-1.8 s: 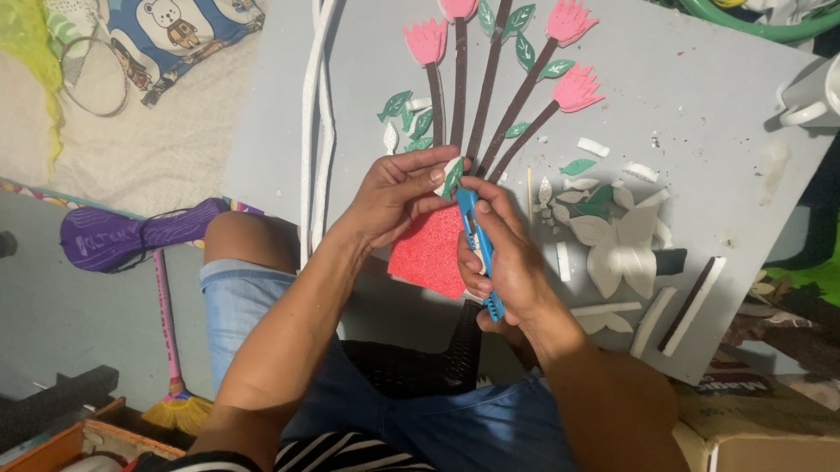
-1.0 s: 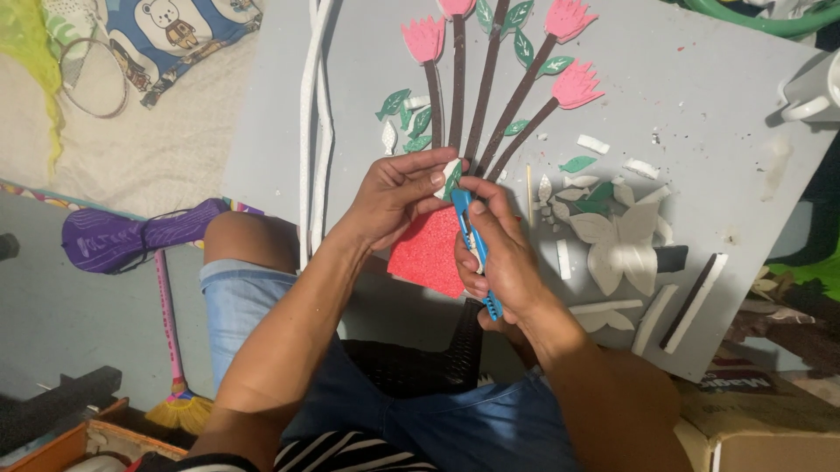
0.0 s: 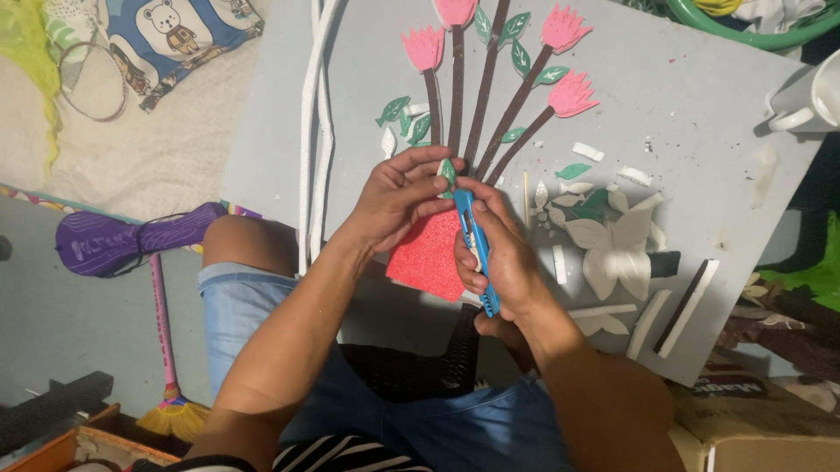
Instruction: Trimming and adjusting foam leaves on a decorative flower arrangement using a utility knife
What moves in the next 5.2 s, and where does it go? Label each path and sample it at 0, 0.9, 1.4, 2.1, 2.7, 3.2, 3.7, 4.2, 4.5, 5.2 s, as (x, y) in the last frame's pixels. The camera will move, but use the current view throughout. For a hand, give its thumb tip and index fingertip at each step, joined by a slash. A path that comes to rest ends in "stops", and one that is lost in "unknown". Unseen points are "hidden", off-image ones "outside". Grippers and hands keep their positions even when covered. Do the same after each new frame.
left hand: (442, 181)/(447, 148) (439, 167)/(442, 139) (440, 168)/(442, 140) (441, 170)/(442, 143) (437, 174)/(438, 147) (437, 174)/(442, 148) (426, 164)/(437, 138) (428, 158)/(442, 143) (436, 177)/(446, 144) (438, 187)/(446, 149)

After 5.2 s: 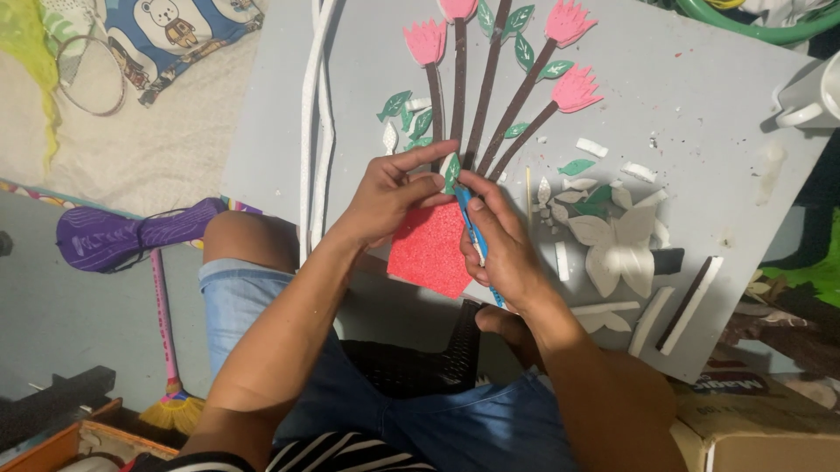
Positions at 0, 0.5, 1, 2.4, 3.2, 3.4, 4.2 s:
blue utility knife: (476, 240) (474, 241) (474, 241) (480, 248) (478, 250) (476, 251) (498, 238)
green foam leaf with carved veins: (449, 173) (448, 174) (448, 175) (446, 183) (445, 183) (442, 182) (407, 158)
left hand: (439, 184)/(448, 146) (440, 184)/(449, 149) (440, 184)/(449, 148) (433, 190)/(446, 158) (430, 189)/(443, 160) (430, 190)/(445, 158) (402, 155)/(405, 133)
right hand: (478, 202)/(460, 173) (474, 204)/(457, 179) (472, 206)/(455, 178) (477, 205)/(455, 184) (474, 209)/(452, 185) (474, 211)/(452, 185) (499, 194)/(476, 170)

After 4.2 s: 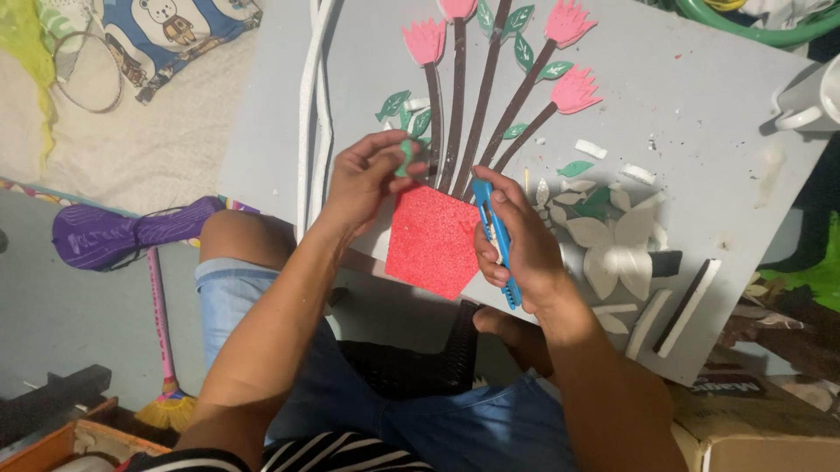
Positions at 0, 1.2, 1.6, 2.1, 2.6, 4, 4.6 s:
blue utility knife: (496, 237) (647, 192) (680, 191) (654, 186) (490, 201) (457, 189) (454, 188)
green foam leaf with carved veins: (406, 157) hidden (397, 114) stops
plain green foam leaf: (574, 168) (574, 168) (574, 168) (579, 166) (446, 151) (449, 158) (450, 162)
left hand: (401, 155)/(404, 133) (394, 113)/(397, 106) (523, 152)/(530, 140) (573, 177)/(577, 158) (447, 156)/(439, 142) (434, 167)/(446, 145) (436, 170)/(448, 147)
right hand: (498, 194)/(475, 170) (713, 149)/(653, 124) (763, 159)/(698, 124) (719, 146)/(660, 122) (495, 163)/(476, 149) (456, 187)/(456, 152) (455, 187)/(457, 153)

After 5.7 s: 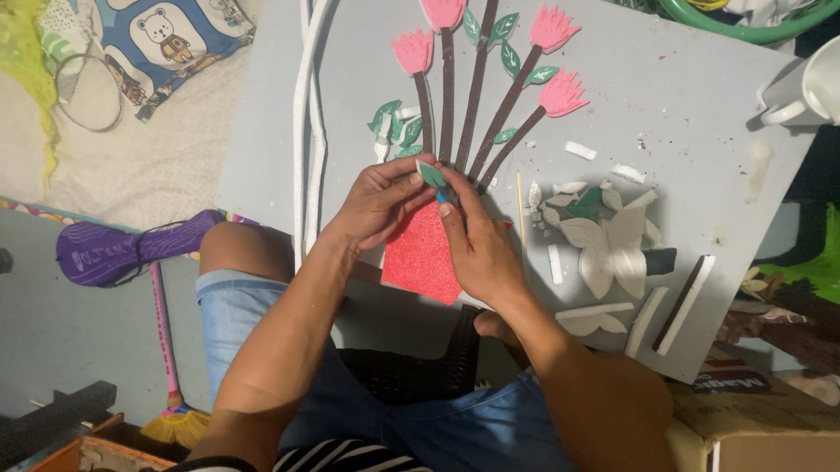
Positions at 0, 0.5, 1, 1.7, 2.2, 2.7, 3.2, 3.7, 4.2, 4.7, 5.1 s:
blue utility knife: (444, 201) (446, 202) (445, 205) (441, 205) (442, 204) (444, 204) (444, 206) (468, 243) stops
right hand: (445, 201)/(437, 166) (449, 203)/(435, 164) (452, 213)/(442, 175) (448, 212)/(444, 173) (446, 210)/(444, 173) (449, 213)/(438, 174) (453, 213)/(435, 174) (474, 193)/(441, 180) (475, 171)/(459, 249) stops

